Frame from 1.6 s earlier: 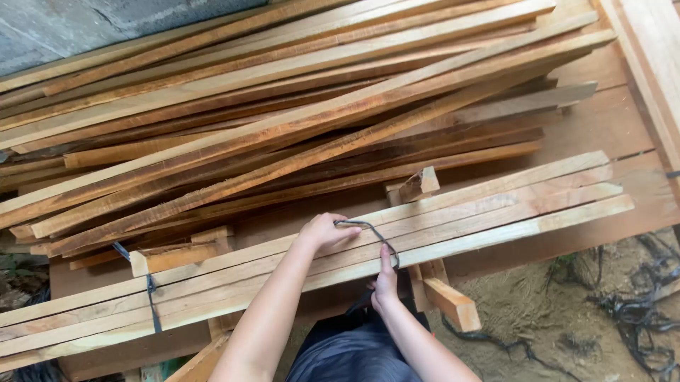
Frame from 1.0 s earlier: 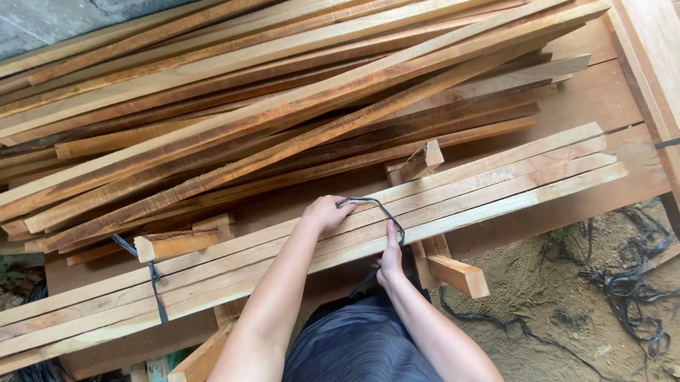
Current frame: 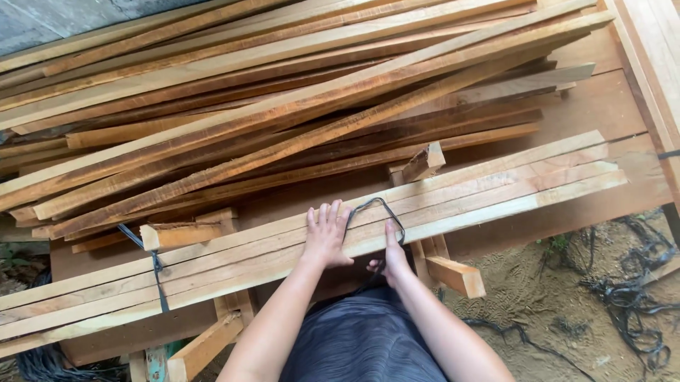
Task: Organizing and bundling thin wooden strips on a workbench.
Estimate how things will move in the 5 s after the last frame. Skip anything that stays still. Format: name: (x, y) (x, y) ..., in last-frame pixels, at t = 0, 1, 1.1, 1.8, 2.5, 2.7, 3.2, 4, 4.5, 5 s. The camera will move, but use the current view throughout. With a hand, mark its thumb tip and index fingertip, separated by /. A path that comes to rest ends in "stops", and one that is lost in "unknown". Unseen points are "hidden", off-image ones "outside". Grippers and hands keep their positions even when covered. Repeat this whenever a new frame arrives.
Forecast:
black plastic tie strap: (389, 210) (352, 297) (377, 268) hidden hidden (370, 279) (373, 277) (344, 172) (343, 175) (348, 174)
left hand: (350, 263)/(346, 205) (348, 263)/(346, 205) (348, 264)/(345, 205) (350, 196)/(343, 204) (345, 210)/(341, 218) (345, 208)/(340, 217) (356, 196)/(353, 210) (353, 170)/(355, 186) (351, 174)/(354, 188) (357, 173)/(359, 186)
right hand: (393, 221)/(375, 235) (379, 270)/(381, 268) (374, 261)/(375, 261) (366, 251)/(366, 246) (360, 261)/(371, 245) (362, 259)/(370, 248) (357, 268)/(367, 250) (366, 263)/(371, 271) (373, 260)/(375, 266) (362, 258)/(366, 265)

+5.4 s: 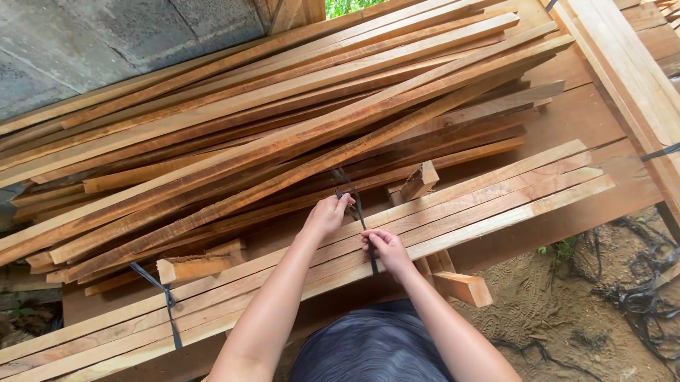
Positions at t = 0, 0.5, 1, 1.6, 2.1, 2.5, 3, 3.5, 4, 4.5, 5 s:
black plastic tie strap: (365, 231) (351, 192) (353, 200) (345, 195) (348, 199) (349, 209) (342, 212) (347, 217) (349, 221) (348, 223) (345, 213)
left hand: (347, 195)/(351, 202) (339, 217)/(341, 226) (331, 183)/(338, 199) (350, 201)/(353, 208) (353, 203)/(355, 214) (346, 210)/(349, 213) (346, 216)/(347, 216) (345, 211)/(347, 217) (345, 221)/(350, 215) (347, 215)/(347, 219) (346, 217)/(347, 224)
right hand: (372, 236)/(361, 238) (352, 207)/(347, 198) (353, 213)/(348, 208) (350, 216)/(351, 221) (350, 211)/(348, 207) (354, 205)/(349, 210) (352, 219)/(349, 207) (351, 224)/(358, 228) (350, 228)/(349, 232) (350, 228)/(350, 229) (348, 216)/(346, 207)

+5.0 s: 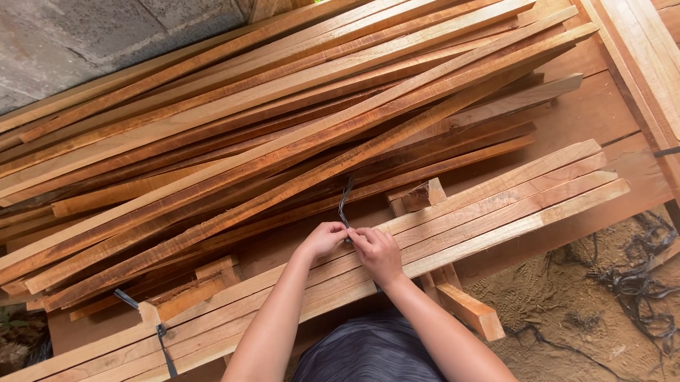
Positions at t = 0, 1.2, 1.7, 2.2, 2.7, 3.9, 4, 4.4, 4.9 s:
black plastic tie strap: (348, 231) (351, 229) (355, 222) (358, 237) (362, 237) (356, 233) (357, 235) (360, 233) (361, 239)
left hand: (350, 232)/(350, 237) (351, 215)/(360, 226) (351, 208)/(354, 223) (349, 207)/(352, 217) (356, 214)/(358, 228) (350, 208)/(353, 216) (351, 208)/(353, 217) (349, 202)/(355, 214) (350, 231)/(347, 237)
right hand: (353, 240)/(351, 230) (356, 234)/(355, 226) (356, 230)/(354, 232) (363, 251)/(361, 246) (365, 244)/(364, 241) (363, 247)/(363, 243) stops

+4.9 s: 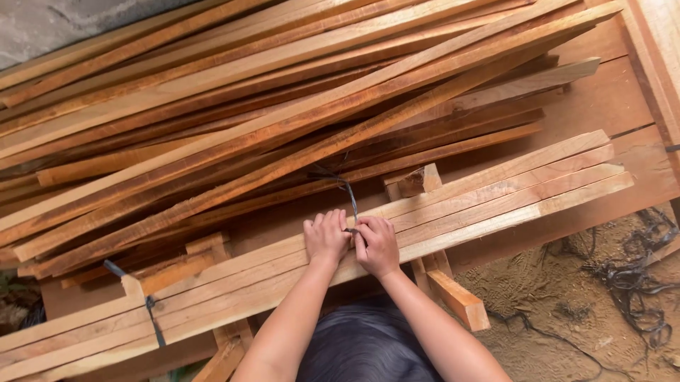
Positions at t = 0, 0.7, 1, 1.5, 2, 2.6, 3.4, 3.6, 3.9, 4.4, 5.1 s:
black plastic tie strap: (354, 225) (355, 216) (354, 223) (357, 221) (356, 212) (348, 207) (358, 217) (358, 217) (358, 216) (357, 218) (360, 223)
left hand: (344, 217)/(340, 222) (353, 196)/(355, 209) (352, 200)/(355, 208) (353, 195)/(357, 205) (351, 189)/(357, 202) (337, 192)/(341, 196) (344, 212)/(347, 208) (348, 214)/(354, 208) (348, 209)/(352, 210) (351, 212)/(351, 212) (356, 214)/(357, 218)
right hand: (355, 237)/(355, 233) (360, 230)/(356, 225) (357, 233)/(356, 232) (358, 237)/(355, 230) (361, 221)/(356, 218) (350, 210)/(353, 210) (350, 209)/(352, 211) (353, 206)/(357, 214) (350, 210)/(357, 211) (356, 214)/(353, 210) (360, 219)/(355, 224)

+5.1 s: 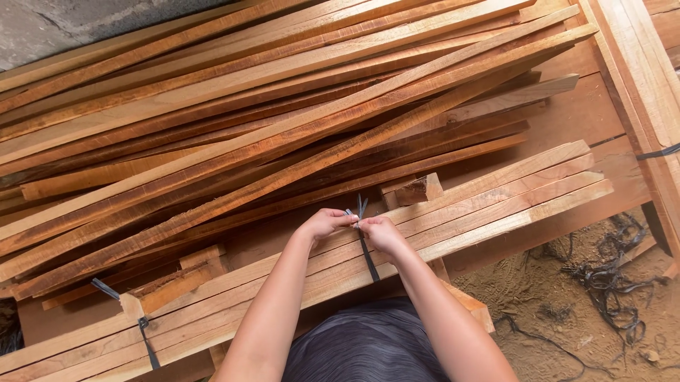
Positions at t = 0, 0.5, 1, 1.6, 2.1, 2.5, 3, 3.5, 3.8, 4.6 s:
left hand: (356, 219)/(356, 223) (353, 215)/(356, 219) (354, 211)/(355, 217) (347, 202)/(345, 206) (348, 201)/(345, 211) (359, 224)/(353, 225) (360, 224)/(352, 226) (355, 215)/(352, 221) (350, 208)/(348, 215) (355, 224)/(351, 224)
right hand: (359, 224)/(354, 230) (343, 229)/(358, 235) (355, 220)/(361, 224) (352, 236)/(361, 244) (356, 221)/(363, 221) (359, 214)/(360, 220) (364, 207)/(364, 213) (373, 202)/(373, 205) (352, 220)/(354, 211) (345, 207)/(349, 210)

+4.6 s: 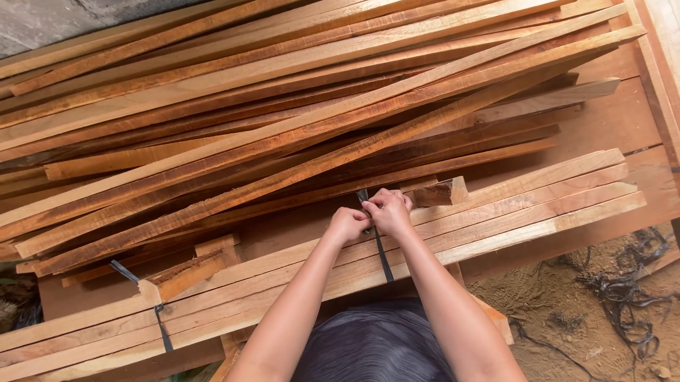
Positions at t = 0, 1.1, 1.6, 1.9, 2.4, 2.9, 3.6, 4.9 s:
bundle of pale wooden strips: (295, 278) (295, 278) (295, 278) (295, 278) (295, 278) (295, 278) (295, 284) (293, 326)
black plastic tie strap: (375, 228) (372, 239) (372, 239) (372, 239) (372, 239) (372, 239) (372, 239) (402, 325)
left hand: (373, 222)/(369, 223) (342, 301)/(307, 258) (329, 310)/(314, 263) (325, 310)/(316, 267) (326, 314)/(311, 284) (318, 310)/(300, 280) (294, 306)/(296, 282) (293, 352)/(277, 317)
right hand: (365, 205)/(368, 208) (344, 304)/(359, 246) (364, 305)/(361, 255) (366, 304)/(363, 258) (374, 312)/(373, 274) (350, 311)/(358, 275) (276, 267)/(312, 248) (314, 348)/(329, 307)

